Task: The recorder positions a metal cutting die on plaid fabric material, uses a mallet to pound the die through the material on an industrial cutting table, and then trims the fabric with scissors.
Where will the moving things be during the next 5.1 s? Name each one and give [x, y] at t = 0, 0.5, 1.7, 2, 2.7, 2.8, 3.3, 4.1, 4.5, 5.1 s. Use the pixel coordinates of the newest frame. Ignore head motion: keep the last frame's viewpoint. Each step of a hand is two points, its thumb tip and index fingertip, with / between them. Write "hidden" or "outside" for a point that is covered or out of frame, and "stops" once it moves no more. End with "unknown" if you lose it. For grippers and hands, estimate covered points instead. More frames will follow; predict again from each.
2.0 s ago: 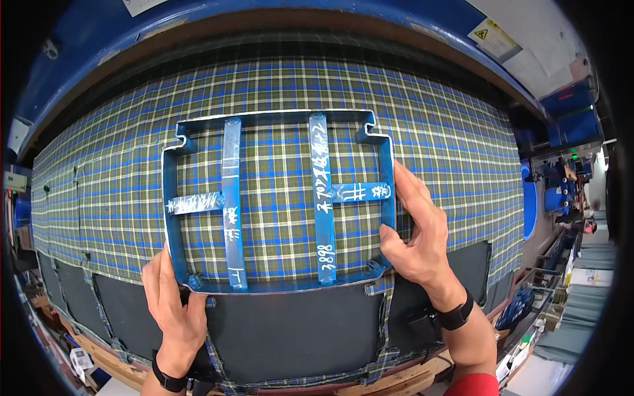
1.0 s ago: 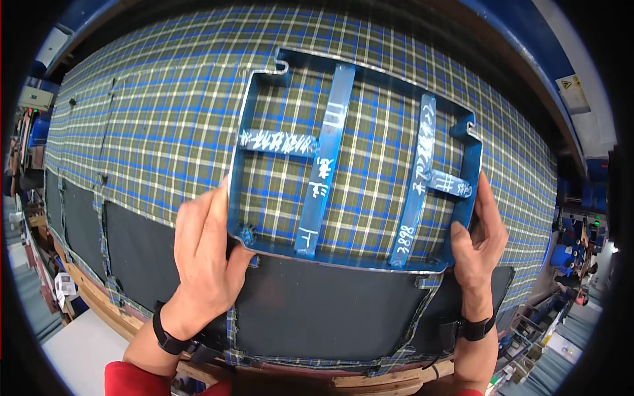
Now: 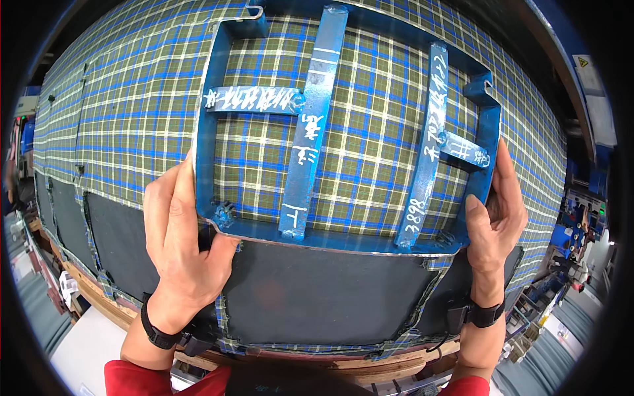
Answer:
blue metal cutting die: [365, 129] [384, 134] [365, 125] [362, 116] [363, 126] [374, 136] [428, 185] [409, 272] [432, 301] hidden
sliding wooden cutting table topped with plaid fabric: [317, 213] [317, 213] [317, 213] [317, 213] [317, 213] [317, 213] [317, 213] [317, 213] [339, 220] [236, 222]
left hand: [230, 211]/[195, 149] [244, 213]/[193, 148] [255, 216]/[183, 140] [247, 236]/[248, 230] [226, 212]/[229, 221] [225, 210]/[226, 227] [239, 186]/[186, 122] [247, 168]/[201, 111] [85, 150]/[85, 107] unknown
right hand: [472, 199]/[497, 141] [482, 197]/[511, 147] [478, 192]/[496, 131] [473, 188]/[490, 128] [465, 176]/[486, 123] [464, 175]/[485, 122] [458, 167]/[477, 115] [454, 313]/[455, 299] [298, 353]/[309, 348] [310, 360]/[322, 353]

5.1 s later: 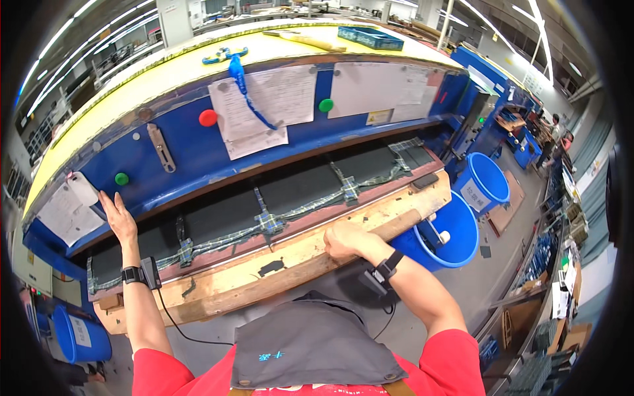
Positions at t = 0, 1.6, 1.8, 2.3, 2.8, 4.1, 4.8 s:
blue metal cutting die: [310, 155] [310, 155] [310, 155] [310, 155] [310, 155] [310, 155] [281, 154]
sliding wooden cutting table topped with plaid fabric: [263, 218] [303, 198] [308, 194] [306, 195] [292, 199] [280, 210] [280, 210]
left hand: [115, 194]/[101, 191] [167, 197]/[162, 189] [273, 227]/[276, 224] [311, 262]/[311, 256] [297, 258]/[291, 261] [260, 183]/[256, 179] [269, 188]/[261, 185]
right hand: [326, 241]/[333, 242] [350, 219]/[351, 219] [351, 217]/[352, 217] [350, 218]/[353, 218] [348, 237]/[344, 234] [386, 131]/[385, 128] [299, 53]/[304, 56]

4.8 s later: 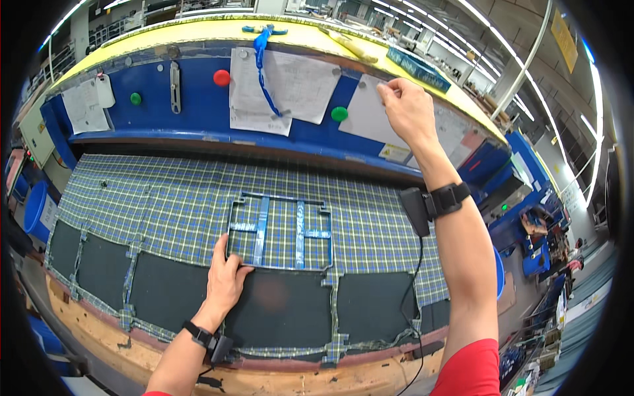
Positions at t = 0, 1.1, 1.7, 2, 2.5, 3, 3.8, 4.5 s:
mallet with yellow handle: [349, 45] [472, 175] [351, 304] [399, 299] [446, 281] [530, 293] [558, 292] [531, 251]
right hand: [379, 88]/[384, 94] [446, 256]/[451, 238] [381, 357]/[389, 351] [396, 343]/[402, 337] [399, 339]/[406, 333] [459, 314]/[452, 313] [511, 289]/[501, 283] [487, 279]/[481, 269]

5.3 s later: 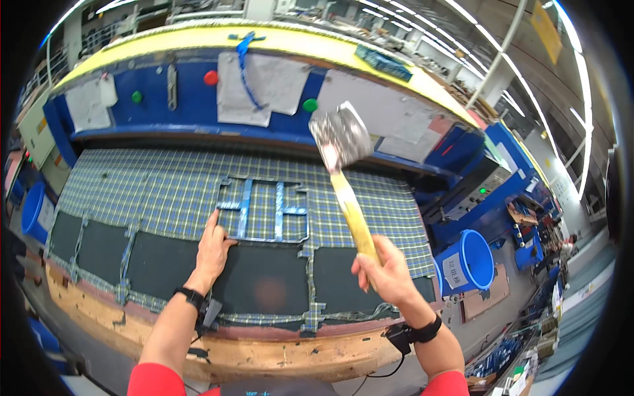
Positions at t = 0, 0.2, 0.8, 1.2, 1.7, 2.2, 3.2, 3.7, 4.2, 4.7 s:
blue metal cutting die: [263, 210] [263, 210] [262, 209] [261, 208] [264, 211] [263, 209] [263, 207] [262, 200] [260, 206] [306, 201]
mallet with yellow handle: [345, 188] [358, 160] [430, 78] [385, 62] [348, 56] stops
left hand: [232, 241]/[223, 237] [232, 241]/[223, 237] [231, 243]/[223, 237] [228, 243]/[221, 237] [231, 242]/[224, 237] [233, 240]/[233, 228] [261, 210]/[276, 198] [261, 213]/[270, 201] [265, 215]/[269, 203] [265, 220]/[264, 193]
right hand: [356, 257]/[355, 255] [376, 221]/[372, 217] [438, 96]/[434, 103] [395, 76]/[388, 83] [356, 102]/[357, 107] [332, 203]/[335, 203] [267, 223]/[283, 202] [278, 215]/[291, 201] [276, 217]/[291, 198] [310, 223]/[330, 197]

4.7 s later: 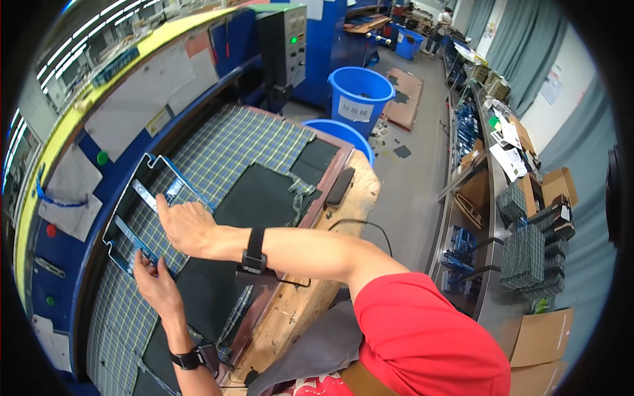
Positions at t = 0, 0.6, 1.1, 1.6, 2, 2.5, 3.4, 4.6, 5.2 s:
blue metal cutting die: [158, 218] [215, 187] [356, 161] [330, 118] [245, 118] [214, 158] [204, 164] [200, 181] [200, 180]
left hand: [158, 260]/[137, 248] [190, 218]/[162, 190] [319, 167]/[331, 126] [230, 133]/[231, 109] [196, 223]/[190, 219] [206, 230]/[194, 220] [207, 226]/[190, 220] [201, 233]/[187, 223] [202, 232]/[188, 223]
right hand: [175, 227]/[165, 195] [248, 204]/[245, 169] [350, 154]/[334, 147] [334, 107]/[324, 87] [264, 109]/[263, 98] [233, 145]/[234, 134] [222, 149]/[225, 138] [218, 165]/[220, 153] [218, 164]/[219, 151]

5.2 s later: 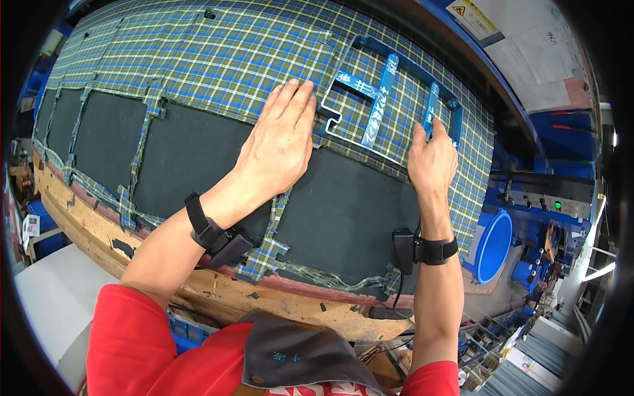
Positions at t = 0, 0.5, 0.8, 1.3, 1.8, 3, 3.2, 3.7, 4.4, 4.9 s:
blue metal cutting die: [393, 104] [391, 102] [390, 102] [390, 103] [394, 115] [391, 116] stops
right hand: [421, 126]/[438, 121] [420, 128]/[437, 125] [421, 128]/[438, 125] [420, 127]/[438, 123] [479, 142]/[482, 136] [443, 156]/[454, 133] [441, 164]/[452, 138] [439, 170]/[451, 141] [446, 174]/[456, 146] [440, 173]/[451, 145]

